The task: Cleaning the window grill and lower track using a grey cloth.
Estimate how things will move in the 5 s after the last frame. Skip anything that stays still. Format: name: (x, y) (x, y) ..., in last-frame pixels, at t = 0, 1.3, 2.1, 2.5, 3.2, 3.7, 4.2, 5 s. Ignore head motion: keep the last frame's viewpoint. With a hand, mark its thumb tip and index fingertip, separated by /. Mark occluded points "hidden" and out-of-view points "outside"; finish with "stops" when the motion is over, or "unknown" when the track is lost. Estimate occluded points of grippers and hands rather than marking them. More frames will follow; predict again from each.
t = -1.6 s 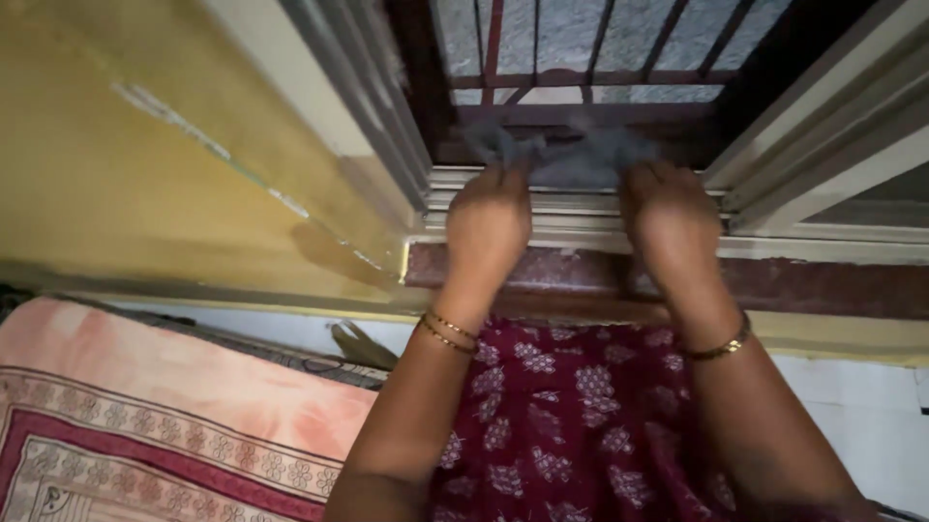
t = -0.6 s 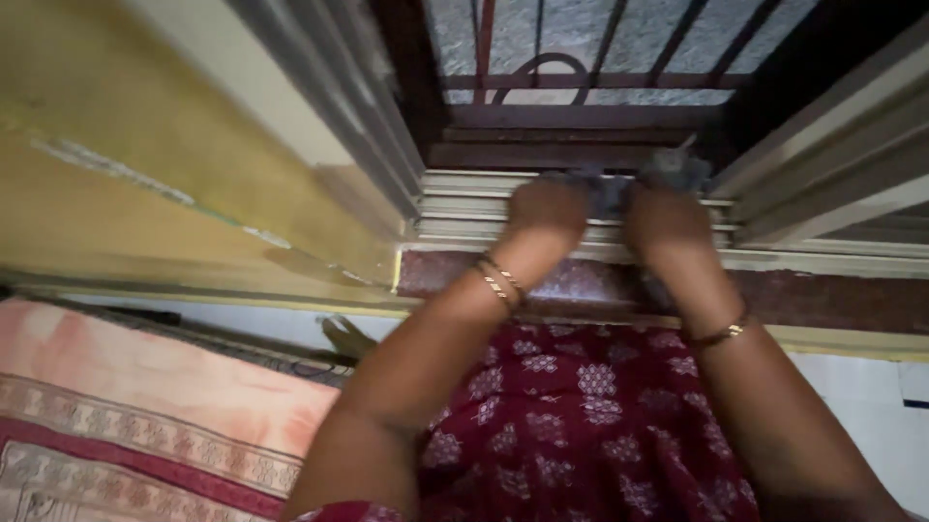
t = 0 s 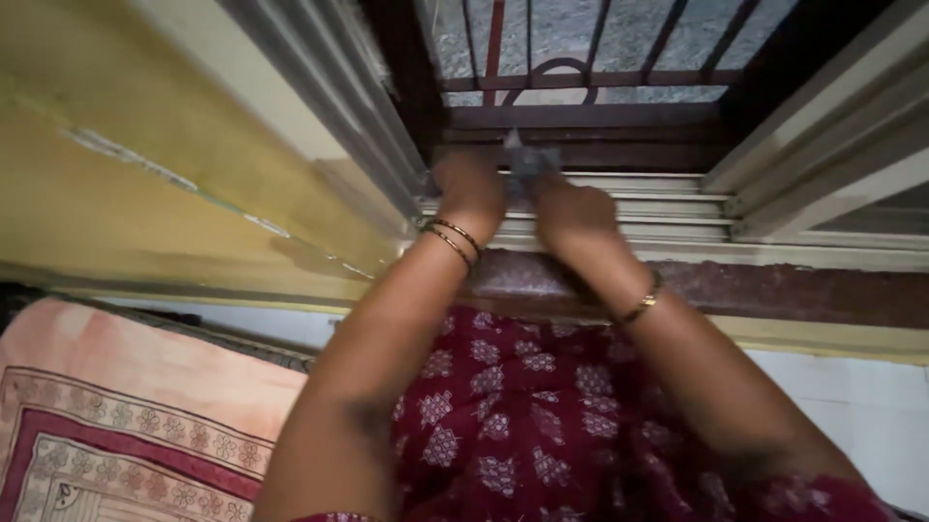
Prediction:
grey cloth: (512, 168) (482, 278) (761, 260) (818, 263) (494, 252) (575, 266) (864, 272) (581, 253)
left hand: (488, 172)/(485, 176) (435, 279)/(425, 279) (721, 320)/(742, 261) (773, 325)/(804, 271) (468, 294)/(465, 250) (563, 324)/(554, 260) (775, 331)/(837, 280) (557, 306)/(563, 247)
right hand: (548, 200)/(542, 195) (545, 242)/(541, 233) (716, 316)/(755, 254) (769, 313)/(823, 257) (460, 328)/(480, 254) (546, 334)/(567, 265) (799, 324)/(857, 269) (547, 313)/(582, 252)

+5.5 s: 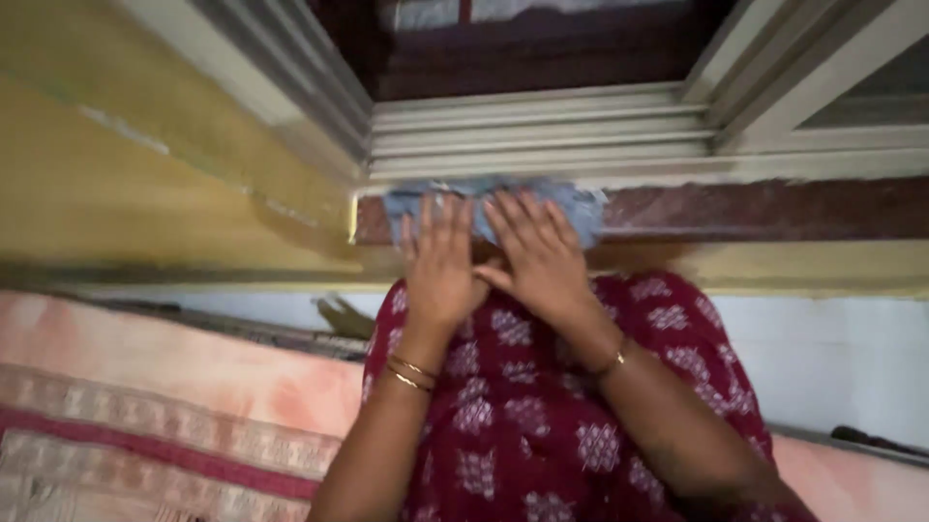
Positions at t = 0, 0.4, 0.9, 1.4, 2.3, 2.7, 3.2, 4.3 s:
grey cloth: (489, 207) (727, 204) (473, 182) (596, 141) (501, 150) (553, 153) (445, 145) (444, 134)
left hand: (495, 258)/(465, 195) (713, 273)/(705, 202) (487, 220)/(446, 159) (597, 170)/(580, 127) (496, 148)/(473, 109) (551, 151)/(533, 103) (447, 162)/(428, 123) (440, 141)/(431, 102)
right hand: (474, 266)/(487, 198) (700, 241)/(746, 189) (488, 222)/(488, 172) (612, 176)/(617, 131) (498, 201)/(514, 127) (531, 203)/(565, 119) (441, 219)/(454, 130) (436, 198)/(446, 106)

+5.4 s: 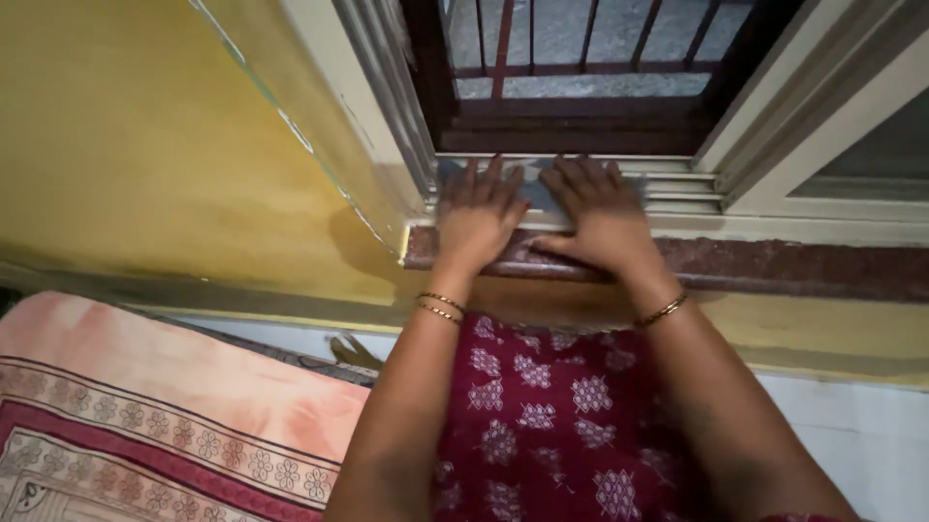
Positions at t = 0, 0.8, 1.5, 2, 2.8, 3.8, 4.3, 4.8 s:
grey cloth: (534, 188) (562, 172) (649, 183) (542, 175) (643, 176) (528, 175) (532, 183) (544, 178)
left hand: (526, 205)/(519, 167) (563, 181)/(542, 136) (652, 203)/(642, 161) (531, 186)/(509, 141) (643, 196)/(637, 152) (527, 197)/(499, 152) (530, 206)/(509, 164) (549, 195)/(542, 154)
right hand: (538, 242)/(550, 165) (547, 225)/(586, 146) (636, 217)/(666, 156) (536, 229)/(573, 148) (635, 204)/(663, 149) (525, 231)/(556, 159) (536, 260)/(556, 175) (532, 240)/(555, 161)

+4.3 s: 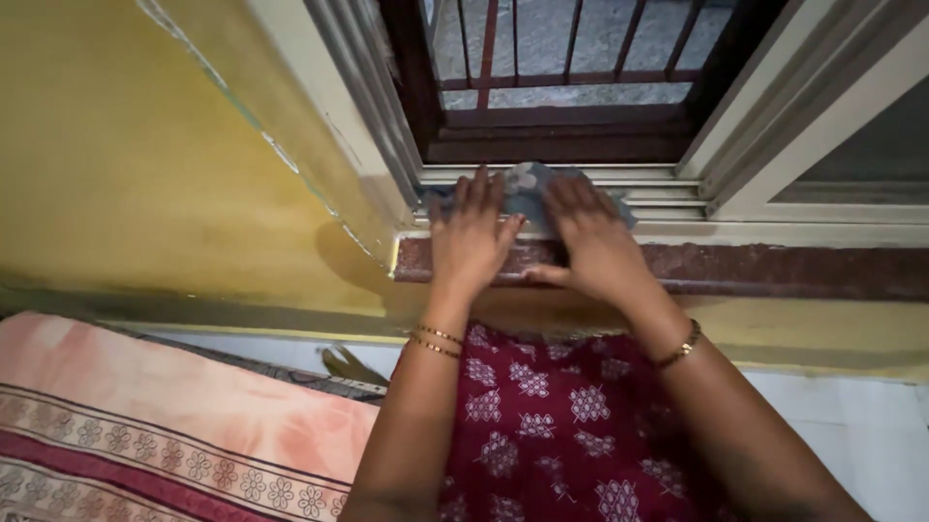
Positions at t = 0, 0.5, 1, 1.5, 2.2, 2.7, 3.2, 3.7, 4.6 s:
grey cloth: (525, 197) (537, 191) (557, 172) (514, 172) (633, 169) (581, 164) (611, 156) (527, 160) (576, 148)
left hand: (525, 220)/(502, 179) (543, 207)/(534, 166) (606, 199)/(599, 151) (497, 189)/(477, 151) (625, 196)/(615, 156) (496, 127)/(501, 101) (608, 182)/(595, 141) (517, 180)/(509, 170) (552, 173)/(547, 161)
right hand: (533, 274)/(549, 188) (529, 254)/(547, 174) (595, 212)/(613, 146) (495, 246)/(531, 158) (617, 226)/(654, 155) (668, 151)/(660, 133) (620, 193)/(630, 157) (528, 205)/(526, 179) (583, 182)/(596, 144)

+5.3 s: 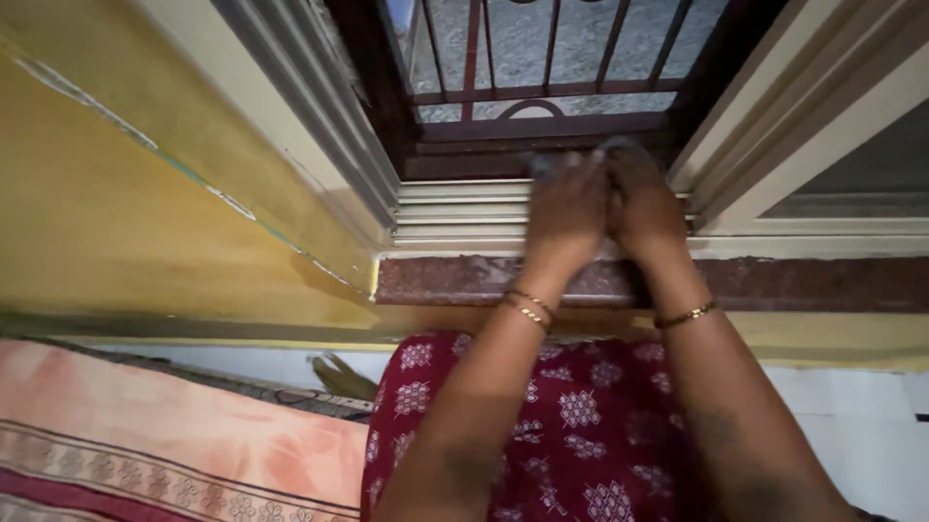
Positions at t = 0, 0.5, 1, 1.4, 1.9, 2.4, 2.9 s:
grey cloth: (599, 158) (476, 174) (452, 219) (390, 238) (404, 220) (347, 163) (271, 67)
left hand: (600, 194)/(594, 166) (466, 192)/(461, 163) (420, 263)/(432, 243) (338, 213)/(342, 194) (358, 237)/(358, 231) (393, 225)/(333, 197) (318, 115)/(229, 65)
right hand: (611, 191)/(602, 162) (485, 200)/(487, 177) (464, 263)/(457, 232) (427, 207)/(422, 193) (446, 202)/(443, 190) (379, 217)/(377, 187) (318, 100)/(324, 37)

